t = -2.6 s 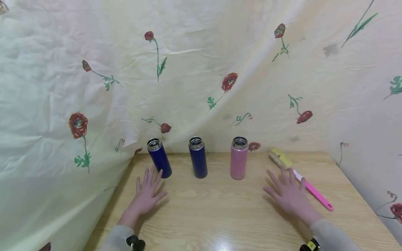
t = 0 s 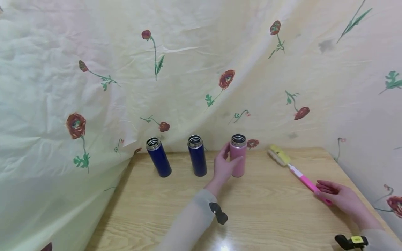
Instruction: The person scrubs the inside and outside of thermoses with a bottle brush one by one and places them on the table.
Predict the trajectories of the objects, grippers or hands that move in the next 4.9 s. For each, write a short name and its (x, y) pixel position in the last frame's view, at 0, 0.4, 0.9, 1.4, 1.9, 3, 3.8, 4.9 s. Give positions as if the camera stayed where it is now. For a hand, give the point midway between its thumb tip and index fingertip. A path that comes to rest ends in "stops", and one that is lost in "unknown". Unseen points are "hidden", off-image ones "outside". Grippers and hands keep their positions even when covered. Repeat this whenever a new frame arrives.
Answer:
bottle brush with pink handle and yellow sponge: (298, 174) (298, 174) (298, 174) (302, 171) (309, 165) (299, 114) (275, 107) (260, 114)
right hand: (324, 185) (322, 186) (320, 188) (327, 182) (343, 171) (343, 100) (301, 83) (269, 95)

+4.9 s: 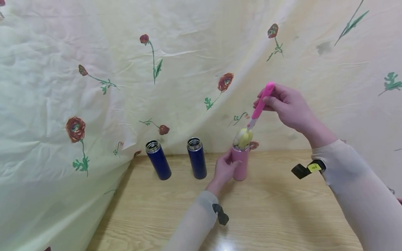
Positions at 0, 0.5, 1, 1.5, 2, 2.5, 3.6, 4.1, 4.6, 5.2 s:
pink thermos: (240, 161) (240, 161) (240, 160) (240, 159) (240, 160) (240, 163) (226, 175) (227, 176) (224, 177) (221, 174)
bottle brush with pink handle and yellow sponge: (255, 118) (253, 116) (245, 126) (241, 141) (243, 141) (246, 147) (241, 169) (241, 169) (251, 169) (258, 167)
left hand: (243, 153) (243, 153) (243, 153) (243, 153) (245, 153) (245, 157) (235, 176) (235, 176) (233, 177) (229, 174)
right hand: (267, 98) (263, 95) (250, 109) (244, 131) (248, 132) (252, 137) (260, 159) (263, 162) (279, 166) (292, 161)

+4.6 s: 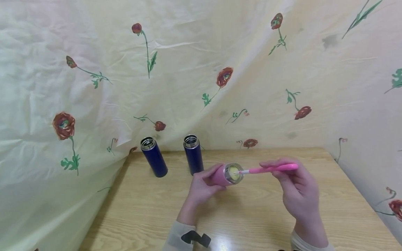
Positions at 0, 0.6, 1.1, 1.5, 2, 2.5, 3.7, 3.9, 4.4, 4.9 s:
bottle brush with pink handle and yellow sponge: (250, 171) (257, 169) (260, 167) (243, 176) (237, 179) (234, 172) (243, 172) (246, 172) (253, 169) (257, 169)
right hand: (279, 169) (294, 164) (294, 164) (270, 171) (258, 176) (252, 168) (267, 167) (274, 167) (283, 163) (291, 161)

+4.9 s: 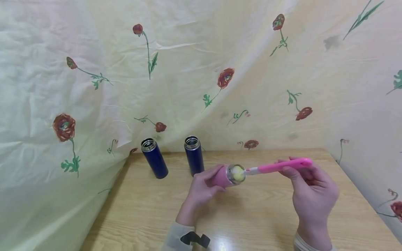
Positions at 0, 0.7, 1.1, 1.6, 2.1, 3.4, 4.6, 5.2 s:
pink thermos: (222, 177) (221, 174) (221, 178) (227, 185) (226, 179) (222, 175) (219, 172) (219, 178)
bottle brush with pink handle and yellow sponge: (259, 170) (265, 167) (255, 172) (240, 182) (239, 174) (263, 168) hidden (285, 166)
left hand: (231, 177) (229, 175) (229, 178) (236, 185) (235, 179) (231, 175) (224, 173) (227, 175)
right hand: (294, 163) (302, 162) (286, 169) (263, 181) (254, 170) (294, 161) unknown

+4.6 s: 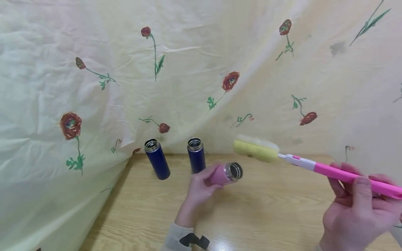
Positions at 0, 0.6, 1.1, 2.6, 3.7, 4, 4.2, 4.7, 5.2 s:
bottle brush with pink handle and yellow sponge: hidden (289, 170) (290, 168) (297, 166) (295, 171) (294, 172) (292, 174) (292, 177) (292, 180)

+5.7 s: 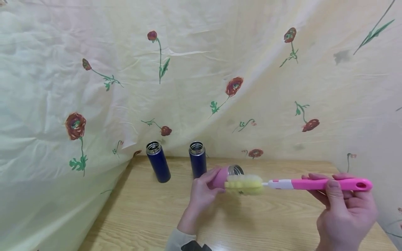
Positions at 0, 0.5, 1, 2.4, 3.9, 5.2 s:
pink thermos: (222, 178) (219, 180) (224, 181) (227, 179) (221, 185) (220, 189)
bottle brush with pink handle and yellow sponge: (293, 184) (287, 175) (280, 172) (293, 168) (294, 160) (273, 163)
left hand: (229, 179) (229, 178) (230, 180) (233, 179) (222, 172) (222, 173)
right hand: (337, 177) (331, 171) (324, 172) (336, 168) (336, 164) (309, 162)

